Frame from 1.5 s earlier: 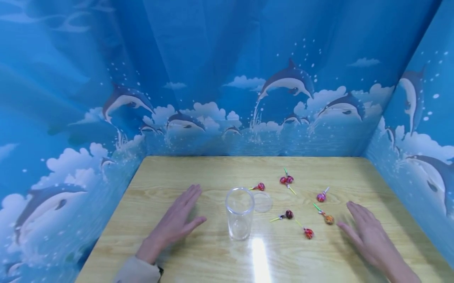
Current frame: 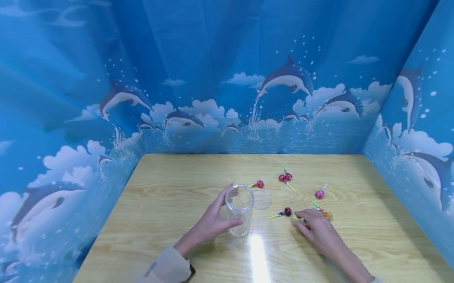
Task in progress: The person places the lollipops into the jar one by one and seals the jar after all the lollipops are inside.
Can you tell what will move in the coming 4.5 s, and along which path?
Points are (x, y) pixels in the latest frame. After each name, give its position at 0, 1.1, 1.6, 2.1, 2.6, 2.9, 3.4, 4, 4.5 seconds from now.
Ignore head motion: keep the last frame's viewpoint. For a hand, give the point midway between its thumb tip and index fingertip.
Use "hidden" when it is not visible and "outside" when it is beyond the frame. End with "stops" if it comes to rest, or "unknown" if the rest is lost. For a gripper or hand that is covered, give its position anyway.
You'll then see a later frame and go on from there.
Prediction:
red lollipop with yellow stick: (307, 227) (295, 214) (294, 204) (277, 191) (256, 189) (246, 195) (242, 200) (236, 228) (236, 228)
right hand: (294, 219) (298, 208) (301, 195) (285, 181) (263, 178) (250, 183) (243, 189) (242, 192) (268, 187)

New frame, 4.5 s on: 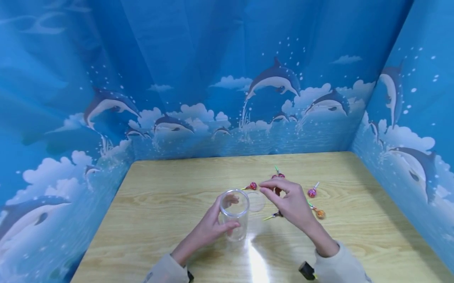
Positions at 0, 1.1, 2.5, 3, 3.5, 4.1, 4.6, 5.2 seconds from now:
pink lollipop with white stick: (312, 193) (312, 193) (312, 193) (312, 193) (307, 188) (309, 183) (298, 180) (277, 182)
right hand: (259, 189) (322, 191) (317, 186) (316, 188) (316, 189) (321, 181) (313, 176) (292, 176)

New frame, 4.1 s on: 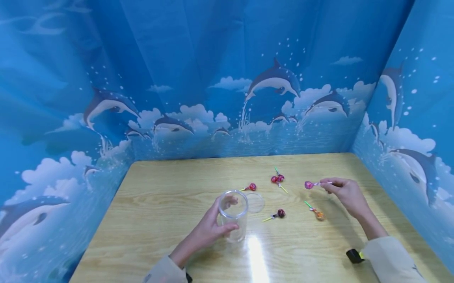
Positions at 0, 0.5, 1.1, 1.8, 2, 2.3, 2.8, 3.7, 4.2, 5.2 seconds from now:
pink lollipop with white stick: (309, 185) (298, 181) (276, 183) (243, 194) (237, 196) (232, 201) (230, 203) (236, 227) stops
right hand: (321, 182) (313, 178) (291, 178) (256, 187) (249, 190) (242, 193) (236, 196) (236, 198) (263, 195) (289, 215)

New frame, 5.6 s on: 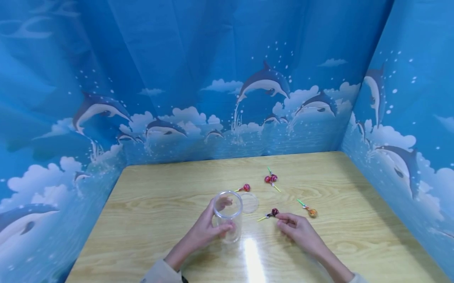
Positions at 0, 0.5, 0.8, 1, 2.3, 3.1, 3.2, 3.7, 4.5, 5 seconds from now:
dark purple lollipop with yellow stick: (275, 212) (274, 212) (274, 208) (274, 206) (270, 204) (270, 183) (268, 182) (256, 179) (230, 196) (230, 201)
right hand: (276, 221) (274, 222) (274, 217) (273, 215) (280, 213) (284, 190) (283, 188) (272, 184) (244, 194) (236, 193)

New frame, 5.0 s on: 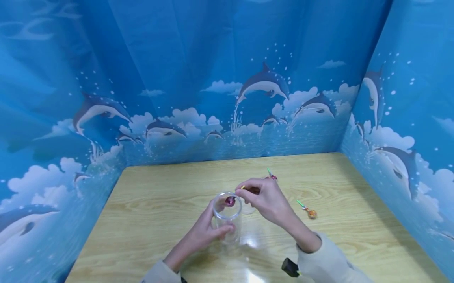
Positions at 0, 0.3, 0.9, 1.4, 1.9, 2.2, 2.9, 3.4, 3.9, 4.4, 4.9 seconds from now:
dark purple lollipop with yellow stick: (230, 201) (232, 205) (233, 207) (232, 232) stops
orange lollipop with green stick: (311, 214) (311, 214) (311, 214) (311, 214) (311, 214) (311, 214) (311, 214) (311, 214) (314, 209) (317, 203) (320, 197)
right hand: (235, 194) (231, 195) (229, 198) (229, 197) (244, 194) (264, 192) (296, 204) (303, 216) (308, 217) (314, 209) (316, 211)

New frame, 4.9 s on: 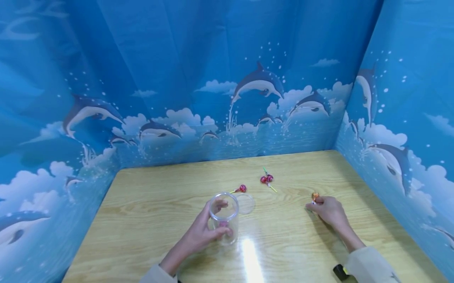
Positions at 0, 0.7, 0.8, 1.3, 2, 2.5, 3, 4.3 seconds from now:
orange lollipop with green stick: (316, 196) (315, 188) (314, 187) (313, 183) (307, 183) (299, 176) (289, 185) (244, 186)
right hand: (313, 209) (317, 204) (317, 203) (318, 199) (320, 198) (312, 187) (305, 181) (261, 172)

